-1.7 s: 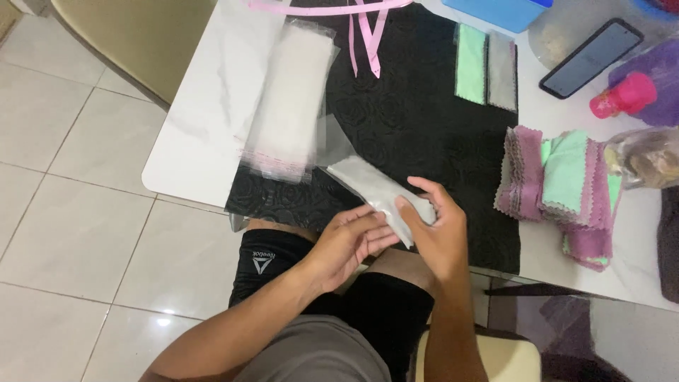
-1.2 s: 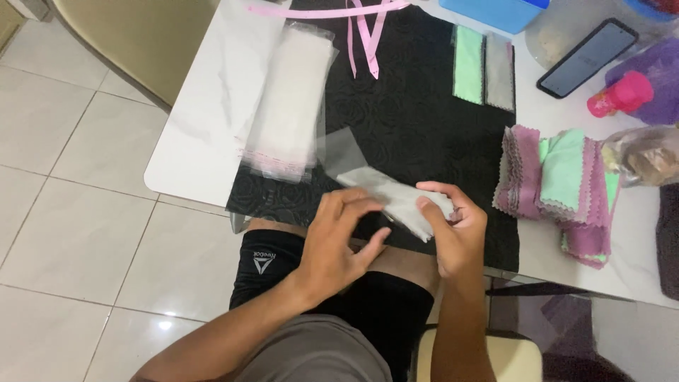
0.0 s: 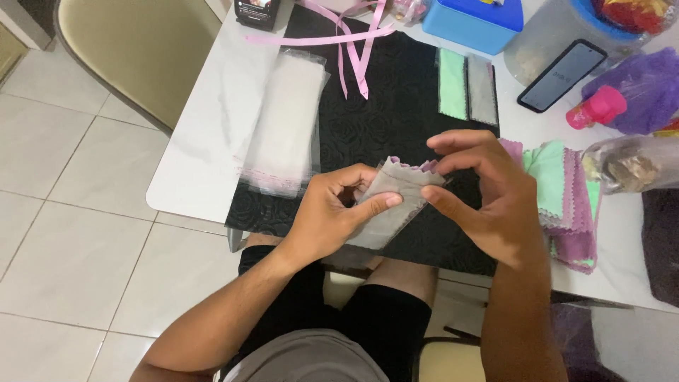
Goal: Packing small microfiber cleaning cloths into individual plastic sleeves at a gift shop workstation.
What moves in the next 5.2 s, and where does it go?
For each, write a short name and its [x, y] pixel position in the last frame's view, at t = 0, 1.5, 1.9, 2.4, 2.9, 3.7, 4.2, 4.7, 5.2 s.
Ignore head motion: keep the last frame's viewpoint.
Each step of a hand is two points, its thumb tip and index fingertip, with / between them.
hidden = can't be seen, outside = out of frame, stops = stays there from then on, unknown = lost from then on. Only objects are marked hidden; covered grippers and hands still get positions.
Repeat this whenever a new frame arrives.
grey and pink microfiber cloth: [395, 202] [418, 202] [401, 198] [399, 196] [399, 202] [391, 192] [487, 87] [449, 73] [453, 82]
clear plastic sleeve: [382, 218] [440, 176] [419, 164] [419, 162] [418, 169] [391, 192] [487, 87] [449, 73] [453, 82]
left hand: [398, 199]/[395, 193] [412, 198]/[418, 155] [416, 176]/[404, 161] [406, 157]/[400, 155] [405, 175]/[387, 140] [407, 161]/[396, 151] [388, 214]/[383, 182] stops
right hand: [424, 185]/[436, 174] [521, 154]/[533, 151] [436, 165]/[438, 154] [441, 165]/[457, 153] [452, 167]/[475, 157] [412, 181]/[416, 170] [507, 53]/[515, 48] [435, 77]/[448, 61] [497, 82]/[498, 90]

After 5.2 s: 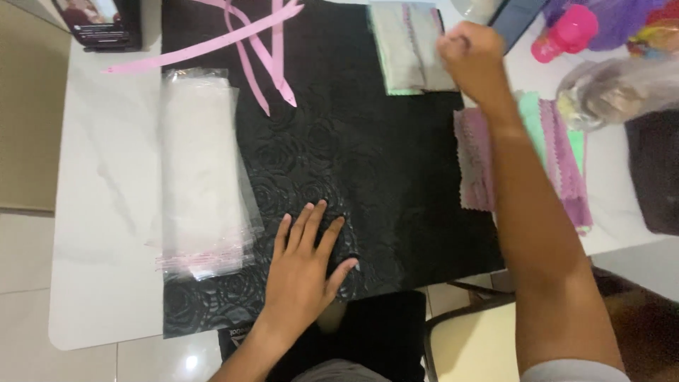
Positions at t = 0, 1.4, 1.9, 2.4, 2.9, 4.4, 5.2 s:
grey and pink microfiber cloth: [477, 159] [431, 232] [371, 291] [398, 348] [388, 248] [351, 236] [341, 237]
left hand: [356, 259]/[342, 219] [393, 338]/[377, 235] [348, 312]/[341, 302] [383, 367]/[377, 337] [335, 295]/[336, 266] [306, 227]/[287, 229] [327, 267]/[319, 243]
right hand: [446, 42]/[449, 53] [448, 222]/[449, 220] [413, 268]/[415, 266] [401, 288]/[398, 285] [423, 231]/[419, 221] [392, 226]/[410, 247] [360, 269]/[372, 222]

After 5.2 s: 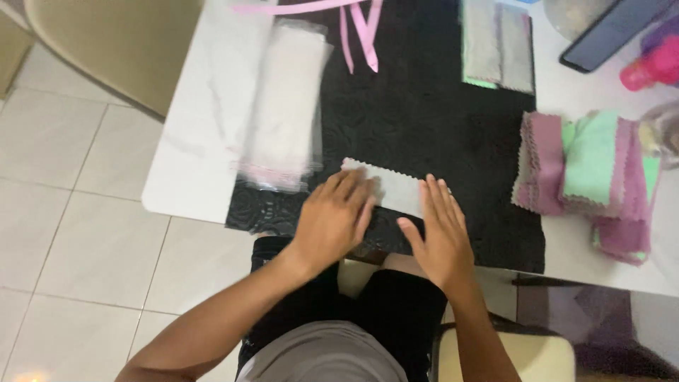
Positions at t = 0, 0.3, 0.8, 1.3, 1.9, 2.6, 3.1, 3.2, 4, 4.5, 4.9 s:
grey and pink microfiber cloth: [390, 189] [388, 190] [388, 190] [388, 190] [388, 190] [400, 190] [407, 225] [408, 224] [399, 230] [401, 232] [395, 230]
clear plastic sleeve: hidden [287, 108] [289, 110] [396, 234] [373, 169] [333, 170] [335, 168] [339, 165] [334, 191] [346, 185] [347, 176]
left hand: [375, 203]/[372, 183] [281, 146]/[277, 119] [293, 145]/[276, 101] [377, 269]/[364, 213] [376, 231]/[376, 225] [345, 185]/[341, 182] [353, 178]/[361, 180] [347, 178]/[366, 183] [377, 211]/[390, 195] [387, 225]/[398, 222] [378, 215]/[395, 215]
right hand: [400, 222]/[423, 182] [430, 211]/[434, 192] [418, 217]/[416, 207] [411, 205]/[411, 183] [406, 123]/[411, 103] [382, 179]/[385, 175] [402, 206]/[407, 211] [401, 207]/[409, 213] [403, 203]/[407, 199] [396, 202]/[410, 181] [398, 204]/[400, 186]

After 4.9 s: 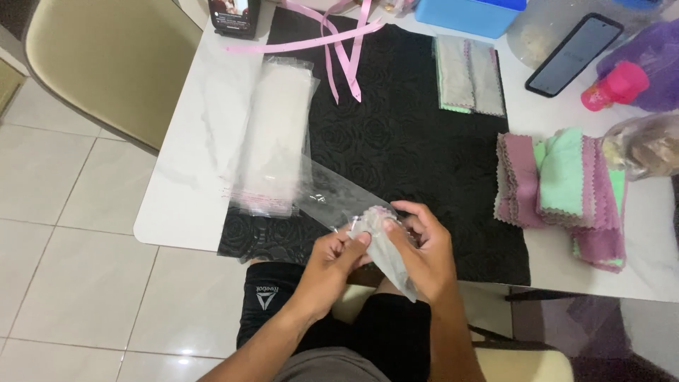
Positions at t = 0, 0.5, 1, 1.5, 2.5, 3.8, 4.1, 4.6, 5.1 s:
grey and pink microfiber cloth: [386, 249] [384, 247] [380, 237] [398, 268] [393, 239] [404, 231] [406, 244] [384, 244] [397, 236]
clear plastic sleeve: [337, 199] [346, 206] [352, 210] [363, 235] [386, 246] [430, 190] [426, 202] [396, 228] [403, 234]
left hand: [368, 236]/[385, 235] [368, 244]/[380, 239] [381, 266]/[396, 252] [402, 287]/[405, 252] [400, 238]/[401, 223] [405, 192]/[408, 192] [402, 196]/[397, 194] [398, 207]/[382, 180] [396, 185]/[404, 177]
right hand: [387, 224]/[388, 207] [388, 237]/[389, 216] [396, 245]/[402, 220] [423, 249]/[409, 234] [426, 224]/[432, 219] [444, 200]/[450, 185] [460, 197]/[462, 195] [418, 219]/[425, 207] [444, 195]/[451, 191]

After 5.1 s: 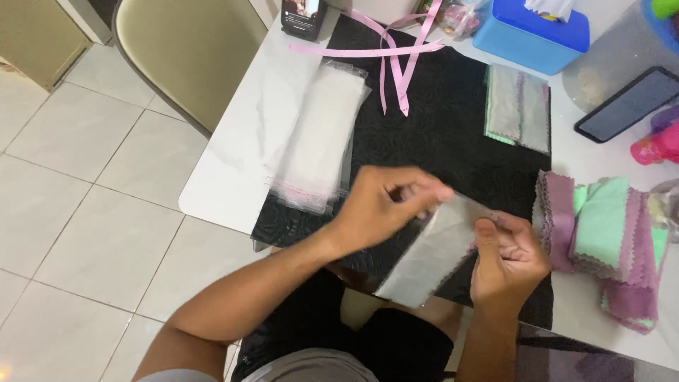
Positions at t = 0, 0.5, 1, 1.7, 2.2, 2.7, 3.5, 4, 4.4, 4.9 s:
grey and pink microfiber cloth: [437, 250] [461, 257] [471, 266] [465, 251] [514, 225] [564, 110] [541, 114] [534, 106] [543, 109] [545, 119]
clear plastic sleeve: [437, 250] [461, 257] [471, 266] [465, 251] [514, 225] [564, 110] [541, 114] [534, 106] [543, 109] [545, 119]
left hand: [444, 201]/[452, 195] outside outside outside [435, 168]/[428, 170] [421, 192]/[418, 186] [421, 197]/[422, 187] [420, 198]/[422, 187] [421, 197]/[423, 187] [422, 201]/[428, 187]
right hand: [482, 220]/[489, 218] [509, 234]/[511, 235] [522, 246]/[521, 244] [510, 223]/[508, 222] [567, 187]/[568, 198] [597, 70]/[595, 63] [551, 108]/[545, 114] [534, 90]/[541, 81] [502, 91]/[533, 80] [570, 128]/[563, 140]

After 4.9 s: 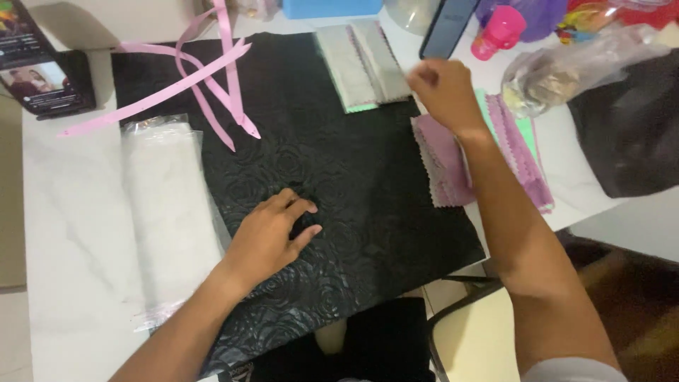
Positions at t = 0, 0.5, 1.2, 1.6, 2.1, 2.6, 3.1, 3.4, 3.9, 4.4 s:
grey and pink microfiber cloth: [443, 159] [446, 164] [454, 318] [388, 282] [334, 260] [332, 254] [331, 252] [331, 251] [326, 254] [324, 264]
left hand: [318, 229]/[316, 209] [321, 242]/[320, 215] [415, 310]/[420, 236] [350, 275]/[341, 267] [305, 283]/[291, 280] [288, 268]/[278, 265] [285, 266]/[269, 255] [340, 279]/[331, 238] [324, 285]/[289, 251] [153, 277]/[151, 268]
right hand: [411, 73]/[411, 86] [447, 162]/[446, 159] [432, 284]/[419, 281] [399, 284]/[393, 277] [380, 256]/[375, 248] [372, 227]/[375, 228] [374, 216]/[385, 219] [345, 272]/[338, 234] [347, 271]/[356, 222] [373, 277]/[370, 250]

